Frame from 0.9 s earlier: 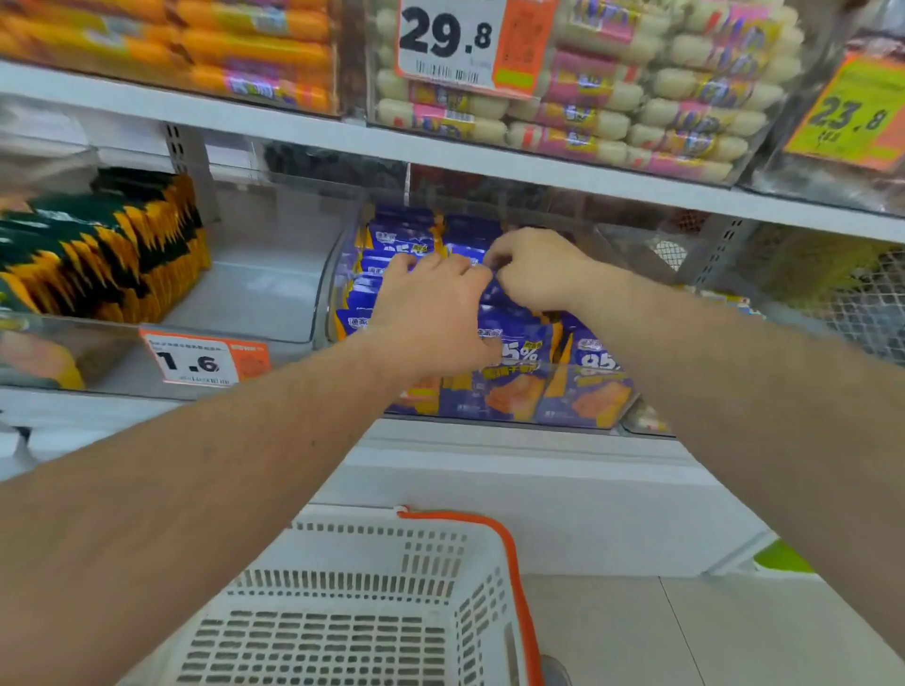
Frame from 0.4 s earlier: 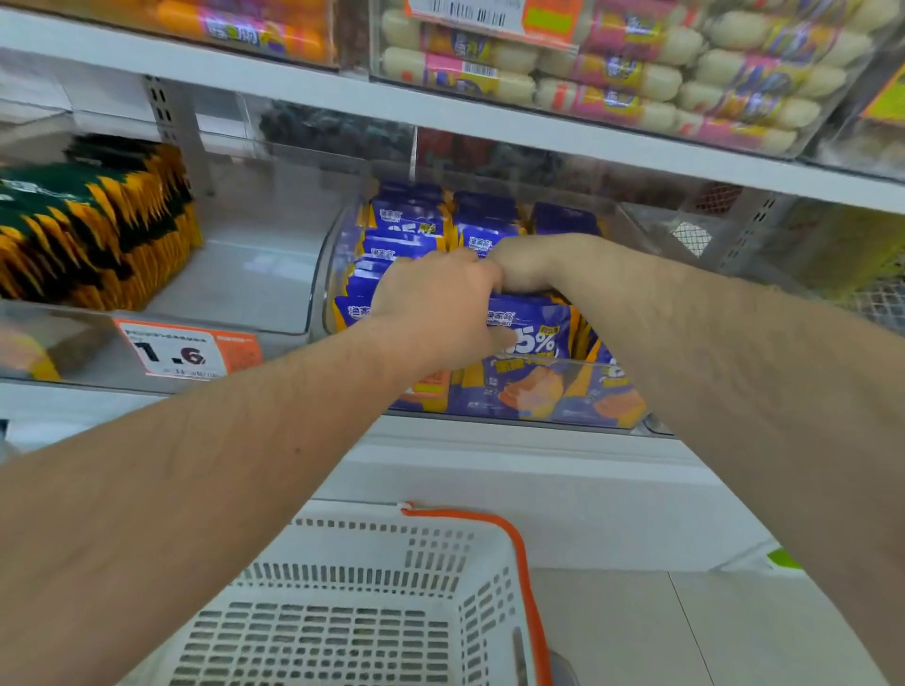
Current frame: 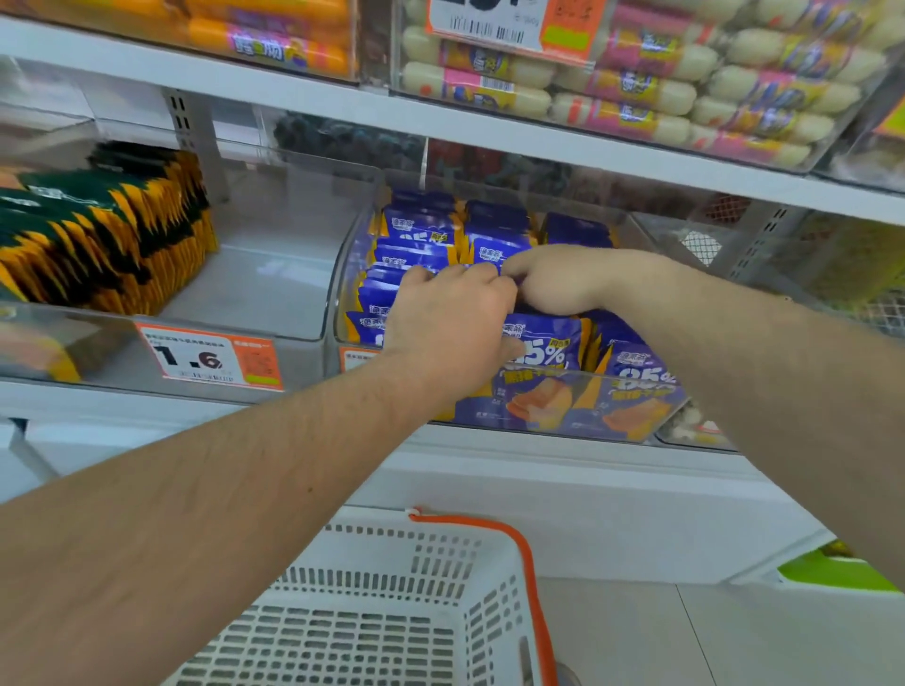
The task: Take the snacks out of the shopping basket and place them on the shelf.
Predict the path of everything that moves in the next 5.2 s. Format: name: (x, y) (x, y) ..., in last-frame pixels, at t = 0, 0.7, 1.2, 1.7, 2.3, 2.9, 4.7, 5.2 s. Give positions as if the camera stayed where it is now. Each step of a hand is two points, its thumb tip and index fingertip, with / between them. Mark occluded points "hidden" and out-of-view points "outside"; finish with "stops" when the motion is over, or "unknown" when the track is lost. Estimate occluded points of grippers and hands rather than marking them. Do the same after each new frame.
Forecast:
row of blue snack packets: (396, 290) (410, 293) (411, 286) (402, 279) (408, 273) (404, 279) (410, 282) (413, 282)
left hand: (528, 337)/(505, 293) (496, 330)/(449, 290) (479, 342)/(437, 277) (452, 333)/(435, 293) (458, 331)/(437, 284) (456, 332)/(433, 298) (410, 328)/(421, 306) (418, 329)/(427, 276)
right hand: (512, 292)/(512, 302) (467, 292)/(469, 286) (429, 262)/(434, 254) (421, 266)/(428, 262) (418, 265)/(409, 230) (402, 274)/(413, 261) unknown

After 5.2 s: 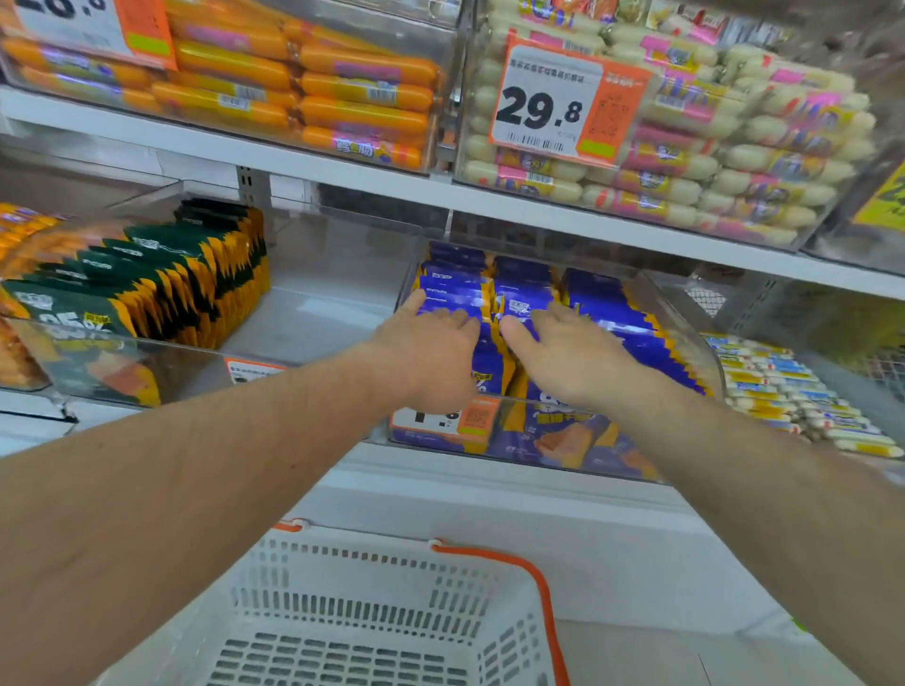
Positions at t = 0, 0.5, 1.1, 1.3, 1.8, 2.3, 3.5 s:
left hand: (461, 371)/(467, 325) (587, 353)/(555, 331) (542, 303)/(514, 295) (482, 308)/(439, 333) (448, 284)/(435, 260) (207, 236)/(195, 204) (181, 265)/(180, 259)
right hand: (502, 317)/(528, 347) (596, 338)/(618, 333) (547, 296)/(572, 279) (487, 297)/(517, 283) unknown

